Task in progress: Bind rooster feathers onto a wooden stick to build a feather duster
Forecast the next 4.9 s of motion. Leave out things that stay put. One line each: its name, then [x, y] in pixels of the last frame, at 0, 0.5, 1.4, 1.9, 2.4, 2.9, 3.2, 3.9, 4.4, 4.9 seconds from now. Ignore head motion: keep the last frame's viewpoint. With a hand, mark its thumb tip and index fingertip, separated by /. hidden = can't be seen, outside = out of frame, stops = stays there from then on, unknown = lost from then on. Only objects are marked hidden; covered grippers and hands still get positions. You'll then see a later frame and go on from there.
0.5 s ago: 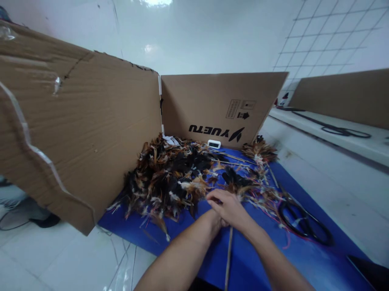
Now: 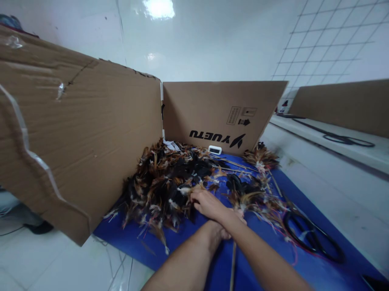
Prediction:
wooden stick with feather head: [236, 226] [237, 223] [239, 217] [241, 218] [246, 218] [238, 215] [232, 210] [224, 207] [226, 209] [227, 209]
brown feather tuft: [197, 191] [208, 185] [249, 199] [249, 198] [243, 195] [235, 188] [228, 184] hidden hidden hidden
red string: [295, 252] [295, 252] hidden hidden hidden hidden hidden [301, 241] [292, 228] [325, 240]
right hand: [196, 202]/[192, 204] [211, 186]/[211, 184] [261, 200]/[261, 197] [260, 199]/[259, 199] [259, 201]/[254, 199] [277, 199]/[270, 196] [282, 199]/[276, 198] [297, 234]/[298, 239] [294, 238]/[295, 242] [329, 215]/[332, 211]

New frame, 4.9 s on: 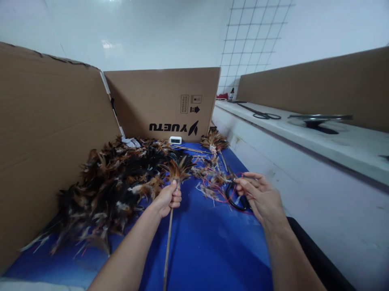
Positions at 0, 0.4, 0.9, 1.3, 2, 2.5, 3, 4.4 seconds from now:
wooden stick with feather head: [173, 197] [173, 197] [173, 198] [172, 198] [171, 196] [170, 195] [170, 196] [178, 204]
red string: [236, 202] [239, 197] [255, 179] [226, 199] [202, 209] [213, 200] hidden hidden
thin pale string: hidden hidden hidden hidden hidden hidden [199, 189] [188, 192]
right hand: [241, 181]/[245, 176] [261, 183]/[265, 174] [279, 186]/[276, 186] [233, 199]/[234, 205] [220, 196]/[220, 199] [219, 182]/[216, 181] [200, 183]/[200, 186] [192, 192]/[192, 197]

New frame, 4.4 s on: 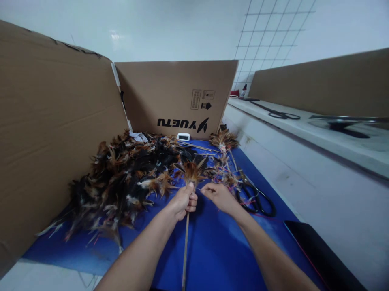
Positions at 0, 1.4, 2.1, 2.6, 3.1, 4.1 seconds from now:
wooden stick with feather head: [189, 201] [192, 203] [191, 203] [191, 201] [196, 203] [199, 204]
thin pale string: [199, 190] [198, 194] [197, 195] [198, 193] [203, 190] [207, 190]
left hand: [194, 180]/[193, 191] [199, 184]/[198, 195] [197, 185]/[197, 196] [198, 182]/[195, 192] [204, 187]/[202, 192] [206, 191]/[204, 194]
right hand: [203, 191]/[202, 195] [200, 196]/[201, 203] [199, 198]/[199, 203] [201, 194]/[202, 199] [205, 189]/[210, 195] [210, 191]/[215, 196]

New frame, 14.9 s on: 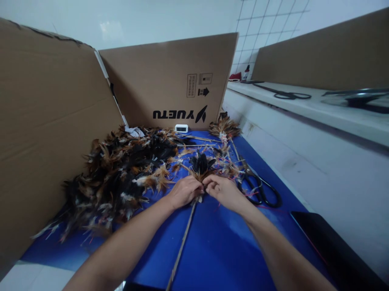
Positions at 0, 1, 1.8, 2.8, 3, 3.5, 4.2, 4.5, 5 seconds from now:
left hand: [203, 191]/[202, 191] [200, 189]/[200, 189] [200, 190]/[196, 189] [199, 196]/[199, 198] [201, 198]/[199, 199] [202, 199]/[199, 199] [202, 198]/[199, 197] [201, 197]/[199, 197] [199, 194]/[200, 195]
right hand: [210, 189]/[204, 185] [205, 193]/[204, 194] [202, 197]/[201, 198] [204, 193]/[201, 191] [205, 193]/[201, 191] [206, 193]/[199, 190] [207, 191]/[203, 191] stops

